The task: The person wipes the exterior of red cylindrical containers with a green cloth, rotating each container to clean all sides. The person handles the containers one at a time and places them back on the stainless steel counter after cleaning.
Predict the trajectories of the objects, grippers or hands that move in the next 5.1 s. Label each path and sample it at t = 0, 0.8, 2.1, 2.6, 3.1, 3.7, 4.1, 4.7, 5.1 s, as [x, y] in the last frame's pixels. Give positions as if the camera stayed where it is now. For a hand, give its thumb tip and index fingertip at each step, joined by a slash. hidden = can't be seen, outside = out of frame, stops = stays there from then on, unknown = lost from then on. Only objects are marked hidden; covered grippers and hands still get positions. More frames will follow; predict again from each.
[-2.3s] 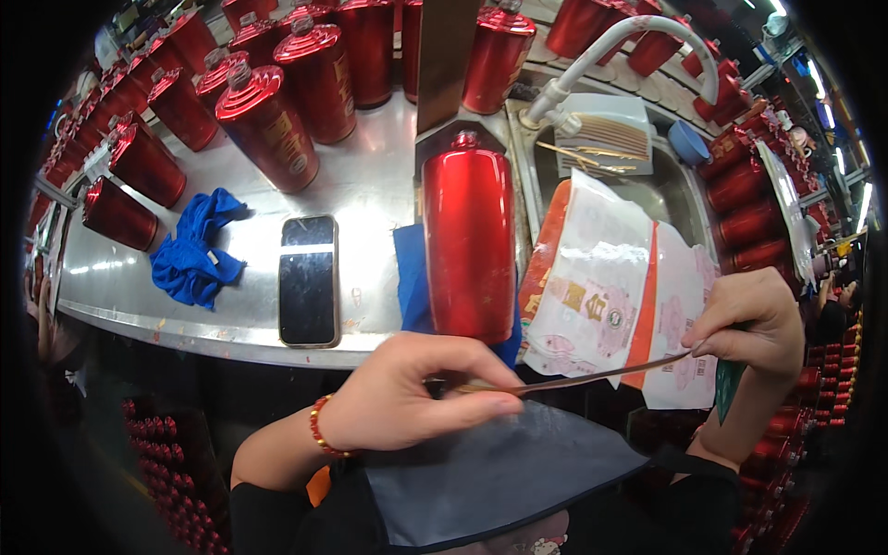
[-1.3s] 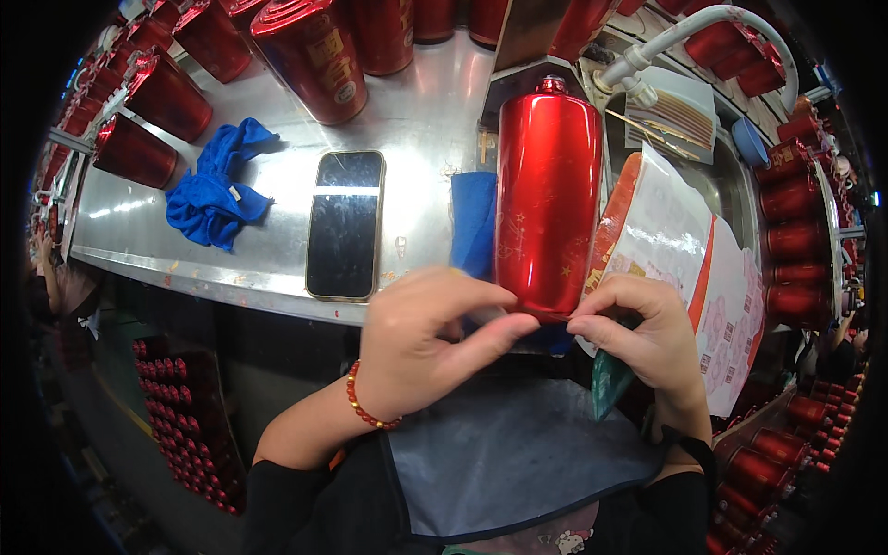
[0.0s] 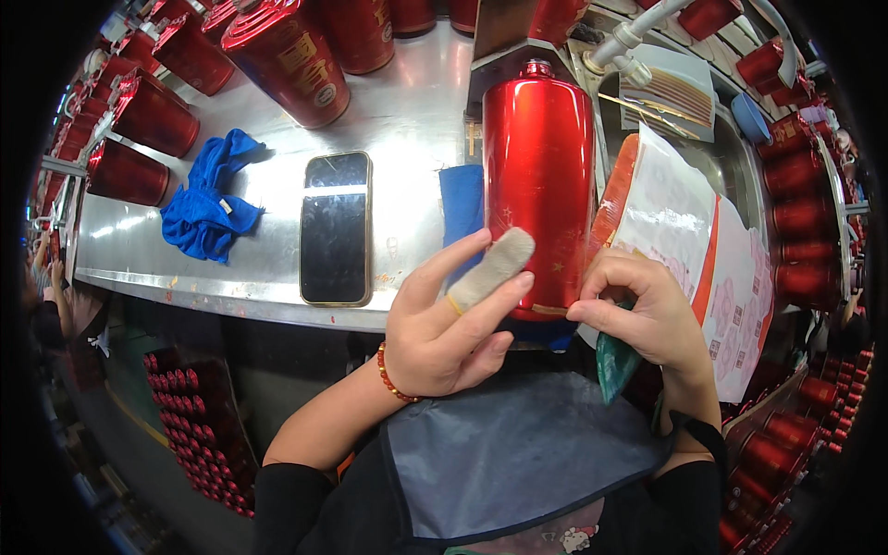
thin gold decal strip: [549, 309] [527, 306] [553, 311] [548, 310] [521, 312] [536, 313] [524, 316] stops
left hand: [510, 325]/[527, 276] [515, 283]/[465, 167] [532, 310]/[470, 195] [525, 308]/[464, 195] [521, 353]/[542, 347] [521, 316]/[520, 243] [520, 302]/[495, 205] [505, 307]/[470, 204] [496, 314]/[473, 211]

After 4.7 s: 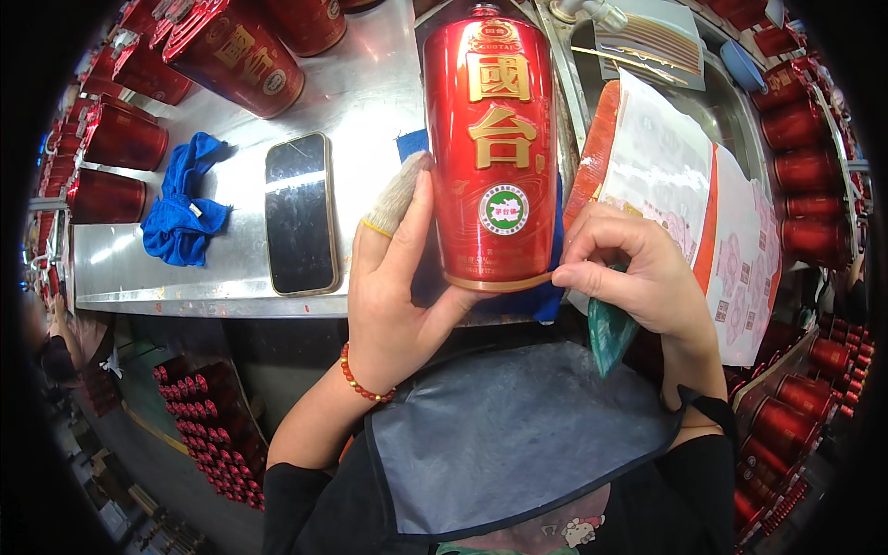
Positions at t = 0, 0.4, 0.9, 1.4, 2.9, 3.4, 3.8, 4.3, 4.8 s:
thin gold decal strip: [502, 284] [499, 283] [522, 285] [515, 286] [519, 283] [498, 287] [493, 286] [526, 282] [494, 289]
left hand: [483, 278]/[428, 170] [474, 288]/[435, 178] [476, 320]/[499, 314] [514, 275]/[500, 189] [507, 269]/[498, 187] [493, 288]/[441, 178] [489, 297]/[423, 178] [507, 284]/[421, 165] [489, 306]/[425, 205]

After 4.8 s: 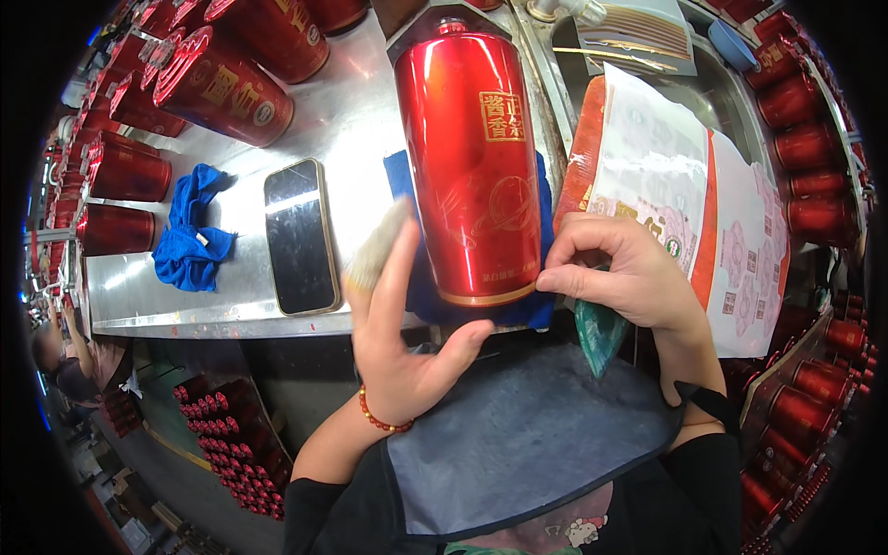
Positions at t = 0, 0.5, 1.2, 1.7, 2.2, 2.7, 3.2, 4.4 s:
thin gold decal strip: [488, 298] [492, 296] [492, 299] [503, 298] [505, 297] [480, 298] [497, 298] [508, 288]
green squeegee: [598, 334] [598, 330] [598, 331] [590, 333] [591, 333] [585, 350] [593, 345] [586, 156]
left hand: [483, 316]/[411, 225] [494, 327]/[524, 323] [480, 315]/[412, 196] [487, 300]/[422, 193] [492, 297]/[425, 189] [485, 304]/[411, 199] [462, 329]/[478, 318] [464, 332]/[479, 315]
right hand: [543, 284]/[554, 285] [543, 281]/[553, 279] [539, 272]/[533, 209] [530, 281]/[525, 200] [526, 279]/[520, 201] [517, 301]/[525, 195] [522, 299]/[524, 201] [504, 102]/[480, 110]

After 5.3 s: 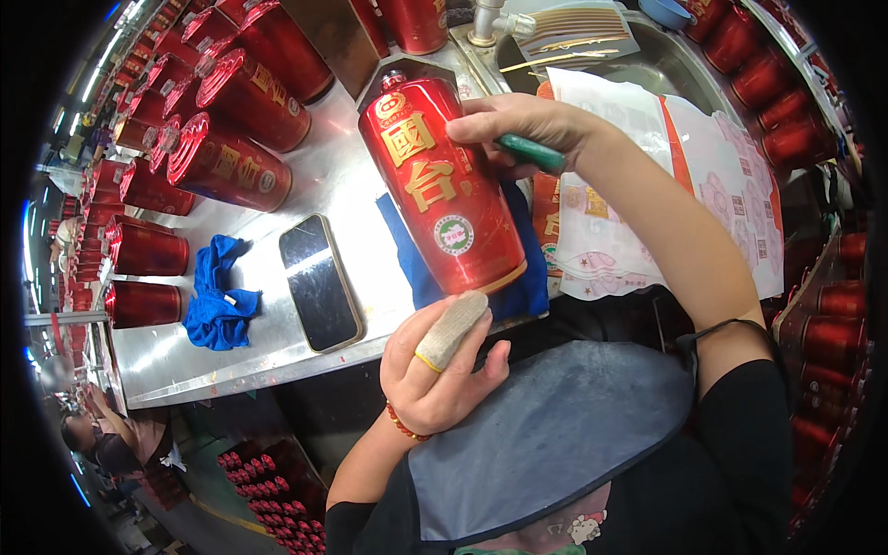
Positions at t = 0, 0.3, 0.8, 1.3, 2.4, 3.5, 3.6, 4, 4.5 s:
green squeegee: [531, 153] [534, 157] [549, 138] [534, 131] [499, 182] [579, 162] [569, 174] [546, 183] [553, 197]
left hand: [491, 339]/[486, 314] [489, 340]/[484, 316] [503, 337]/[503, 314] [498, 339]/[498, 311] [492, 338]/[493, 309] [486, 287]/[461, 239] [475, 288]/[423, 247] [472, 327]/[477, 315] [487, 287]/[493, 247]
right hand: [444, 126]/[447, 145] [420, 147]/[461, 133] [452, 118]/[463, 130] [443, 119]/[451, 128] [392, 162]/[433, 130] [473, 137]/[470, 102] [477, 147]/[462, 124] [446, 170]/[434, 155] [439, 168]/[451, 136]

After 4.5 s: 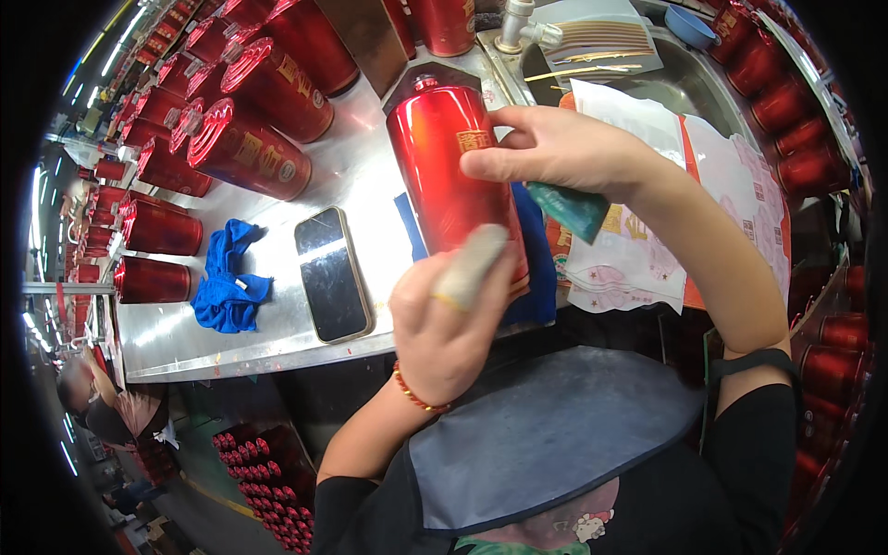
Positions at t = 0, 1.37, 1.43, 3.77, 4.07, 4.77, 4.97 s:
green squeegee: [570, 210] [559, 172] [556, 172] hidden hidden outside outside
left hand: [498, 292]/[508, 254] [487, 325]/[503, 317] [483, 327]/[500, 319] [519, 269]/[517, 186] [405, 231]/[428, 196] [349, 256]/[363, 239] [366, 286]/[378, 259]
right hand: [462, 172]/[474, 140] [477, 134]/[460, 144] [469, 142]/[454, 147] unknown

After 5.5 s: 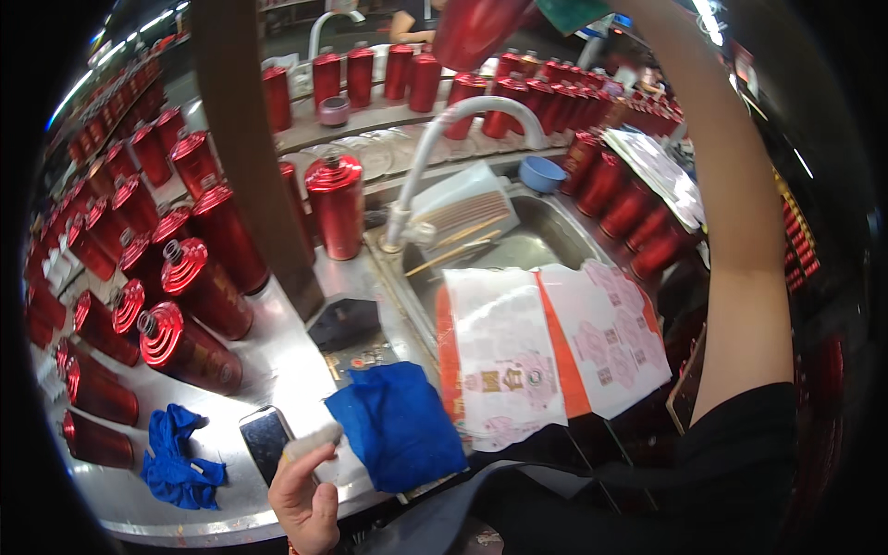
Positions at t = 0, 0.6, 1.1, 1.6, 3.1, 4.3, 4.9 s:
green squeegee: [569, 14] [516, 382] [453, 370] [545, 340] [519, 298] [438, 387] [432, 387]
glossy red bottle: [479, 28] [423, 437] [383, 392] [368, 400] [386, 389] stops
gold character decal label: [501, 380] [501, 380] [501, 380] [501, 380] [498, 320] [390, 388] [388, 389]
left hand: [330, 488]/[320, 445] [394, 437]/[391, 383] [370, 365]/[332, 335] [397, 407]/[303, 363] [433, 455]/[337, 384] [406, 442]/[333, 386] [408, 422]/[328, 377]
right hand: outside [428, 353]/[406, 341] [373, 351]/[358, 329] [499, 331]/[497, 316] [491, 255]/[488, 250] [379, 356]/[374, 345] [371, 351]/[368, 343]

